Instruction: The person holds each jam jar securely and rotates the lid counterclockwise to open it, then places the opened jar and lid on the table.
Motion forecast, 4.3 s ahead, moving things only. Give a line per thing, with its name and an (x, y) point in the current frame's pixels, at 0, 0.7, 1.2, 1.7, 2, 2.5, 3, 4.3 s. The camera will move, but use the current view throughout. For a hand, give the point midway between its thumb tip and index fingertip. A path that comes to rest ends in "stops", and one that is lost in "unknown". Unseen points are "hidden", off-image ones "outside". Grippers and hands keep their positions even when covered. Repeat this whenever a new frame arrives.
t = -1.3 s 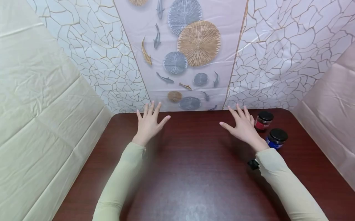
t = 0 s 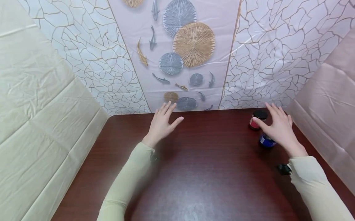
glass jam jar with blue label: (268, 139) (268, 139) (268, 139) (268, 139) (268, 139) (270, 140) (271, 139) (274, 125)
black jar lid: (272, 132) (272, 132) (272, 132) (272, 132) (272, 132) (273, 132) (273, 133) (278, 116)
left hand: (183, 111) (186, 113) (187, 117) unknown
right hand: (262, 110) (281, 113) (281, 119) (278, 125) (276, 127) (269, 136) (269, 137) (272, 121)

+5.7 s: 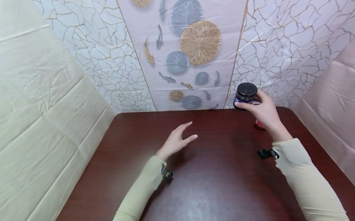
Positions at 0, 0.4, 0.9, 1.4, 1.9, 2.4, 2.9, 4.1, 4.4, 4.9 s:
glass jam jar with blue label: (244, 99) (239, 103) (235, 110) (232, 120) (229, 128) (224, 132) (222, 136) (209, 145) stops
black jar lid: (247, 90) (239, 92) (232, 98) (224, 108) (218, 118) (215, 123) (211, 128) (199, 141) (199, 140) (197, 139)
left hand: (198, 128) (198, 130) (198, 132) (197, 134) (198, 135) (204, 129) (211, 129) (214, 140) (213, 139) (212, 137)
right hand: (242, 97) (236, 99) (232, 107) (228, 118) (223, 127) (220, 131) (217, 137) (204, 149) (203, 147) (201, 144)

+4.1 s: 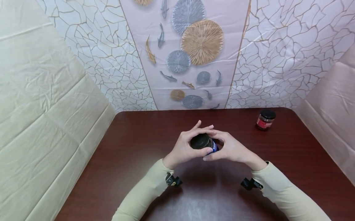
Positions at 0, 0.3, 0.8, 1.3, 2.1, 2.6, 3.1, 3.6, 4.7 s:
glass jam jar with blue label: (209, 145) (209, 145) (207, 144) (208, 140) (209, 147) (211, 136) (211, 138) (209, 147) (211, 139)
black jar lid: (200, 141) (199, 140) (198, 139) (199, 136) (200, 142) (202, 131) (202, 132) (199, 141) (202, 134)
left hand: (215, 140) (214, 139) (212, 137) (211, 134) (206, 142) (208, 128) (207, 131) (208, 141) (211, 132)
right hand: (205, 149) (204, 147) (201, 144) (203, 140) (205, 148) (207, 136) (207, 139) (205, 148) (208, 141)

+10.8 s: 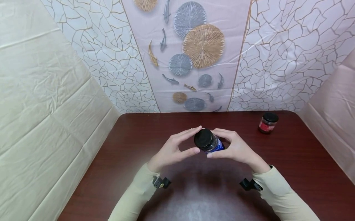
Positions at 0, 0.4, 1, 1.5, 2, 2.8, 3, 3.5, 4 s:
glass jam jar with blue label: (213, 144) (212, 146) (210, 149) (210, 148) (209, 149) (208, 150) (208, 150) (209, 150) (211, 148)
black jar lid: (203, 138) (202, 140) (199, 142) (198, 142) (197, 144) (198, 145) (198, 146) (198, 146) (200, 144)
left hand: (203, 139) (204, 141) (206, 142) (209, 141) (212, 141) (215, 141) (215, 143) (212, 143) (210, 144)
right hand: (209, 145) (208, 147) (205, 149) (205, 149) (204, 148) (203, 150) (203, 152) (205, 149) (206, 147)

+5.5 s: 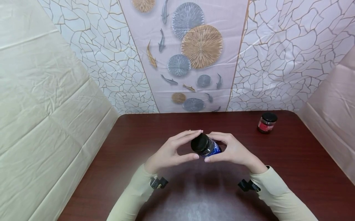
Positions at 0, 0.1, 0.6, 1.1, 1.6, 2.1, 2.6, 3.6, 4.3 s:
glass jam jar with blue label: (211, 148) (211, 148) (211, 148) (210, 150) (208, 152) stops
black jar lid: (200, 142) (200, 142) (200, 142) (199, 144) (196, 146) (194, 148) (194, 149) (193, 151) (185, 142)
left hand: (203, 144) (203, 144) (201, 144) (203, 145) (206, 146) (210, 147) (212, 150) (202, 154) (193, 143)
right hand: (206, 149) (206, 149) (206, 148) (205, 150) (203, 153) (201, 153) (202, 152) (202, 155) (205, 154)

